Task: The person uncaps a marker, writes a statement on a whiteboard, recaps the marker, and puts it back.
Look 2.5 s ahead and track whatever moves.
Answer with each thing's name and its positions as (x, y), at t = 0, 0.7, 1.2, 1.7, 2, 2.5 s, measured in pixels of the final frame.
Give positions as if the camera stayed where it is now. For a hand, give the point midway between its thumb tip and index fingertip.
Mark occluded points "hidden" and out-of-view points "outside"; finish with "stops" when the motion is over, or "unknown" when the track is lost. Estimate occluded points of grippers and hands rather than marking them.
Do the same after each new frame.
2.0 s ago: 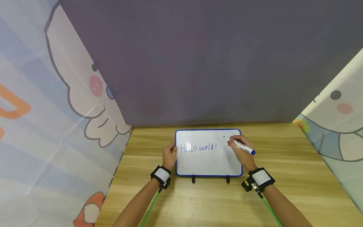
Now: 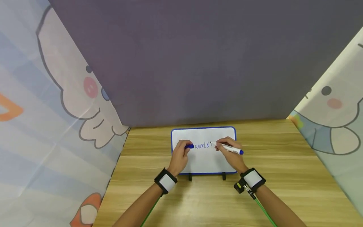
white marker with blue end: (229, 148) (221, 147) (221, 145) (223, 146) (223, 145) (211, 141)
blue marker cap: (190, 146) (200, 145) (201, 146) (202, 147) (203, 148) (194, 143)
left hand: (189, 148) (202, 146) (204, 147) (206, 148) (207, 150) (199, 144)
right hand: (218, 145) (209, 146) (213, 147) (214, 149) (215, 149) (220, 140)

